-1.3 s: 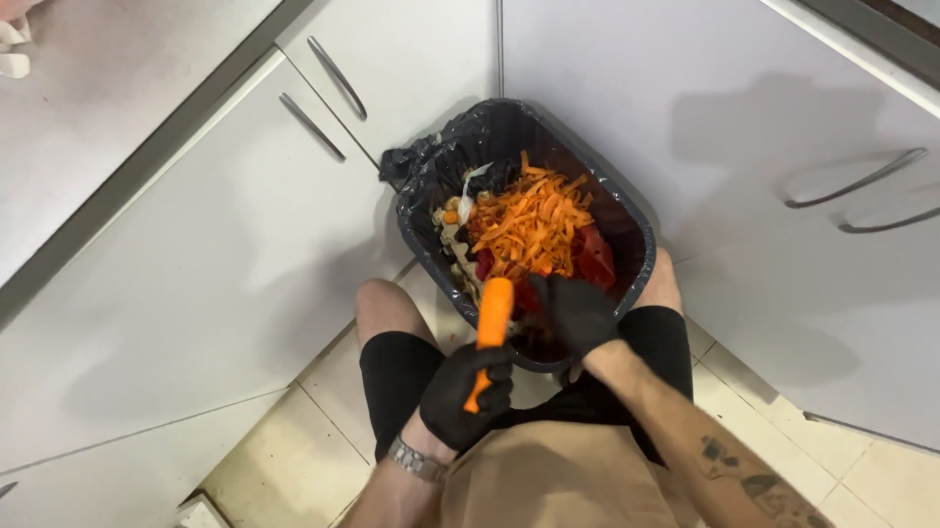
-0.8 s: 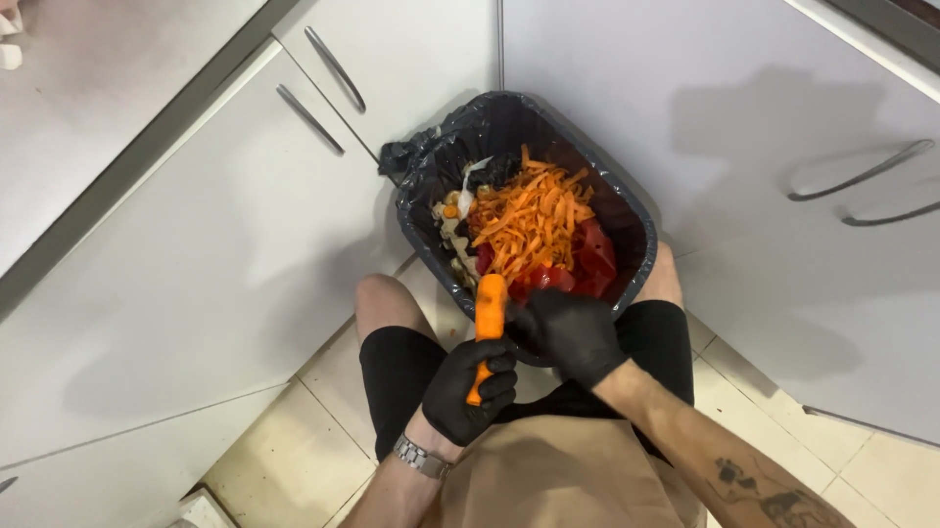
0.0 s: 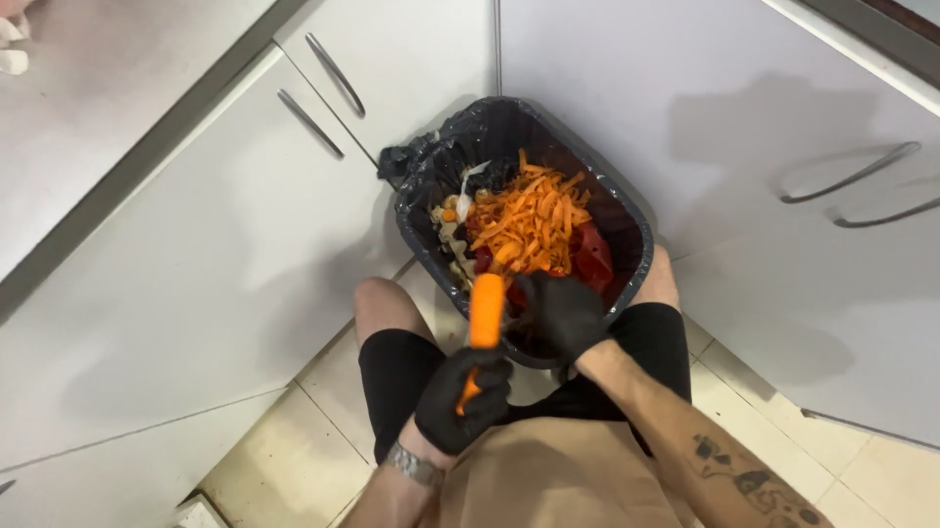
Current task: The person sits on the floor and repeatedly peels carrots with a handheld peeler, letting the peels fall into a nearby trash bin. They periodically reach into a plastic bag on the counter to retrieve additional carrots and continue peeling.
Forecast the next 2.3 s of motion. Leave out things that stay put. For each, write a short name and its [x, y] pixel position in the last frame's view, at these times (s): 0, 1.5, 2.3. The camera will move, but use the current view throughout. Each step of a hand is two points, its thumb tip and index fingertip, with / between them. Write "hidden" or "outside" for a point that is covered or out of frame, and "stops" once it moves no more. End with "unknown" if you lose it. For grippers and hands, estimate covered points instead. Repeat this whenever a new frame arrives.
red-handled peeler: [515, 289] [503, 326] [514, 287]
left hand: [496, 355]/[487, 357] [514, 356]/[500, 361] [502, 348]/[487, 359]
right hand: [516, 287]/[517, 294] [510, 324]/[528, 333] [515, 296]/[530, 317]

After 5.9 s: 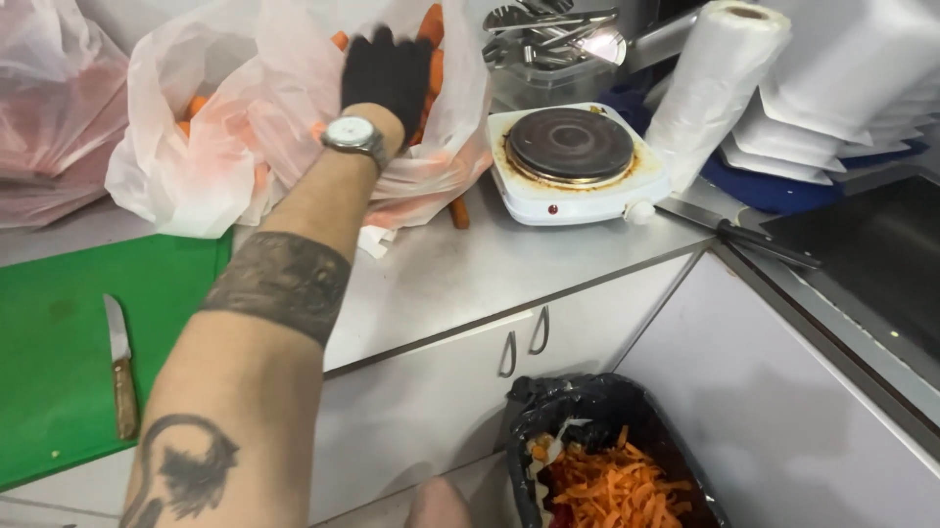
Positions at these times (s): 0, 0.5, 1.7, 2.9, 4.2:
orange carrot: [433, 70] [432, 182] outside outside outside
left hand: [409, 71]/[420, 53] [379, 234]/[350, 212] outside outside outside

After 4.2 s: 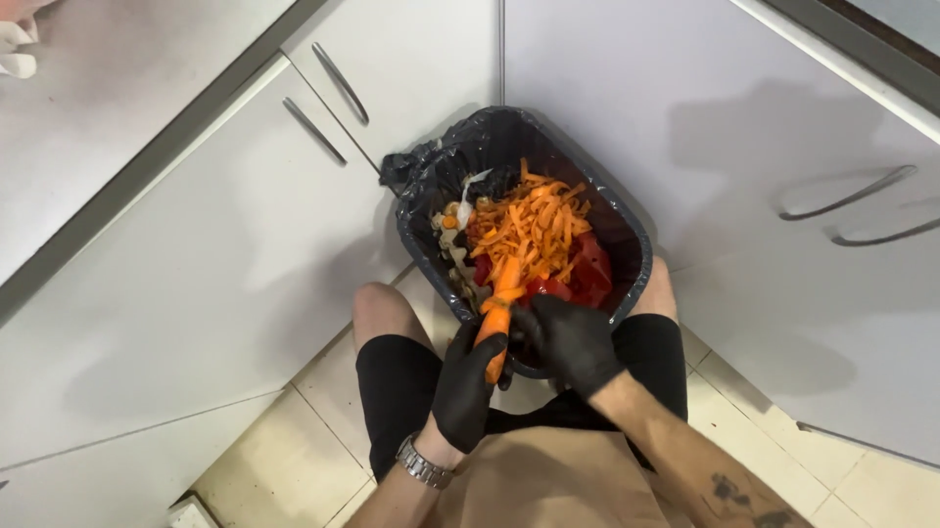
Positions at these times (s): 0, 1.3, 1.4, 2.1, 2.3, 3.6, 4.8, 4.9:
red-handled peeler: [510, 305] [539, 249] [533, 273] [520, 279] [503, 312] [528, 262] [515, 312] [497, 323]
left hand: [503, 335]/[512, 323] [510, 356]/[511, 333] [506, 348]/[504, 330] [511, 350]/[513, 332] [513, 357]/[513, 332] [491, 337]/[500, 332] [487, 340]/[496, 361] [494, 341]/[524, 356]
right hand: [519, 309]/[537, 329] [542, 250]/[554, 288] [529, 276]/[538, 313] [529, 281]/[535, 316] [514, 321]/[530, 332] [538, 278]/[550, 302] [515, 308]/[533, 339] [504, 326]/[528, 340]

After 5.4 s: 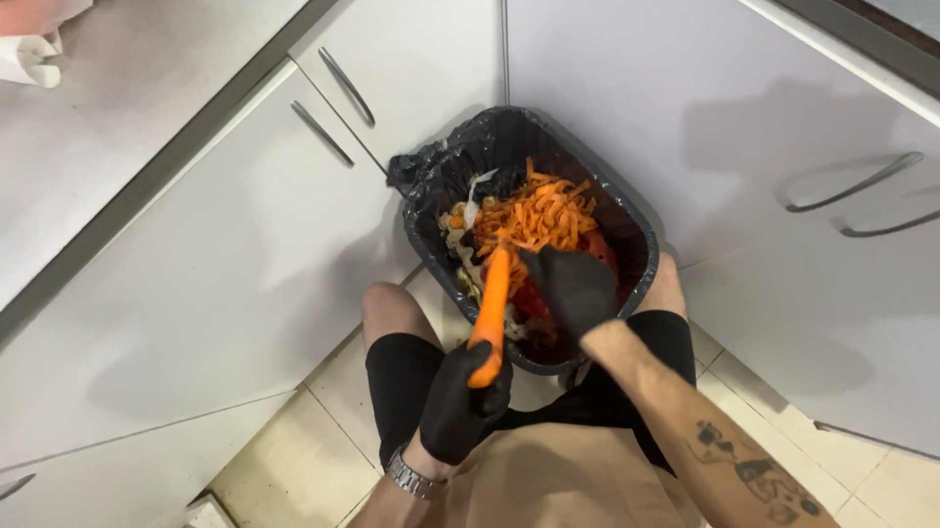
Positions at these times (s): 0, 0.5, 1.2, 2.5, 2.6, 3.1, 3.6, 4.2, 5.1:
orange carrot: [491, 317] [498, 288] [544, 326] [502, 314] [501, 317] [503, 333] [504, 333] [499, 334] [488, 329]
red-handled peeler: [519, 251] [554, 320] [592, 276] [537, 283] [535, 262] [533, 262] [523, 272] [537, 276] [527, 266]
left hand: [493, 345]/[495, 359] [515, 325]/[530, 303] [534, 360]/[525, 321] [501, 334]/[501, 364] [501, 340]/[498, 366] [498, 339]/[506, 370] [493, 332]/[518, 379] [485, 333]/[505, 368] [475, 334]/[498, 364]
right hand: [523, 253]/[546, 287] [524, 325]/[518, 321] [550, 281]/[561, 282] [535, 286]/[556, 314] [544, 274]/[561, 312] [540, 271]/[552, 302] [533, 277]/[553, 307] [539, 277]/[554, 306] [528, 261]/[523, 298]

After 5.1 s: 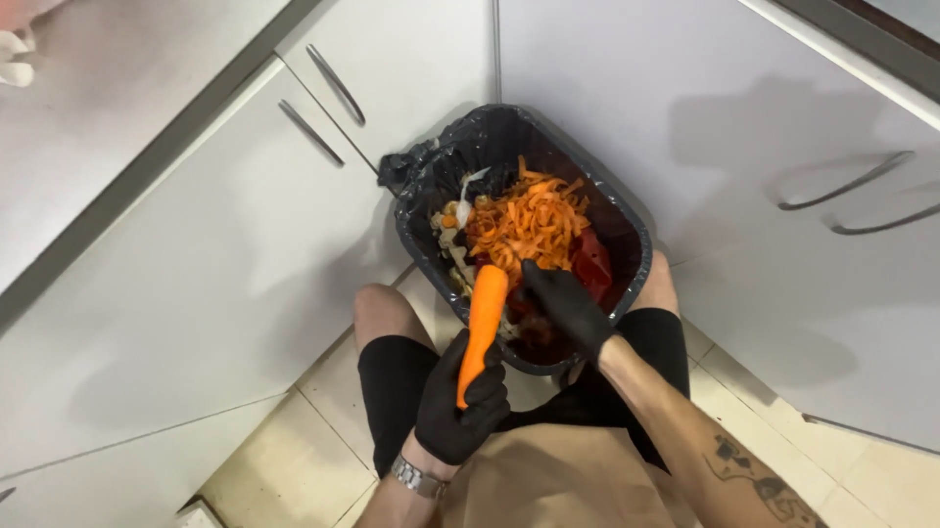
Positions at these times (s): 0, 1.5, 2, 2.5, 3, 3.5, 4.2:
red-handled peeler: [520, 264] [535, 283] [522, 292] [520, 298] [501, 313] [560, 269] [569, 251]
left hand: [469, 334]/[492, 363] [499, 330]/[500, 346] [481, 328]/[493, 352] [481, 324]/[503, 341] [473, 329]/[499, 351] [494, 352]/[501, 372] [476, 354]/[486, 372]
right hand: [522, 259]/[516, 296] [535, 283]/[547, 316] [525, 299]/[536, 319] [526, 301]/[537, 328] [516, 319]/[535, 340] [546, 276]/[532, 287] [549, 262]/[534, 278]

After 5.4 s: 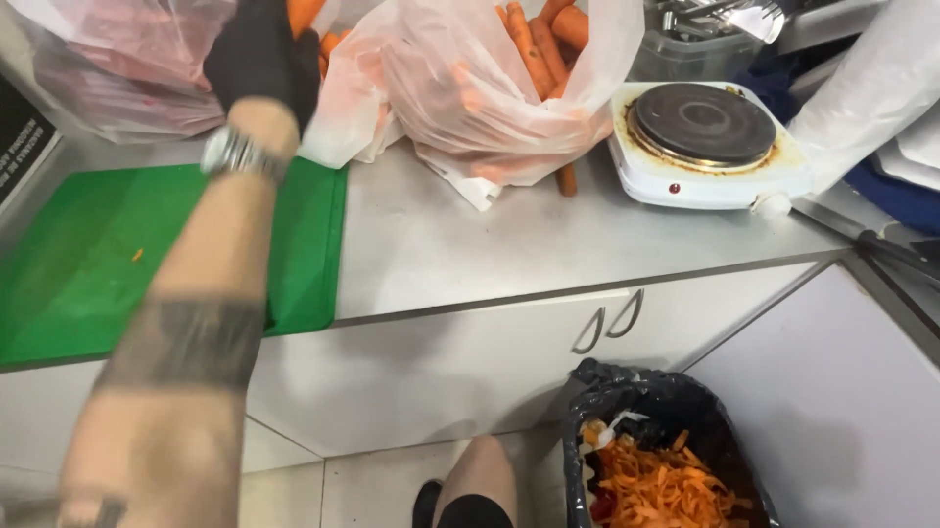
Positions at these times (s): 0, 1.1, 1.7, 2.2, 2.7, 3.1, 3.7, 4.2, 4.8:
orange carrot: [303, 13] [345, 53] [345, 53] hidden hidden hidden hidden hidden hidden
thick orange carrot: hidden hidden [677, 76] outside outside outside outside outside outside
left hand: [314, 39]/[287, 18] outside/[515, 2] [542, 119]/[587, 107] outside outside outside outside outside outside

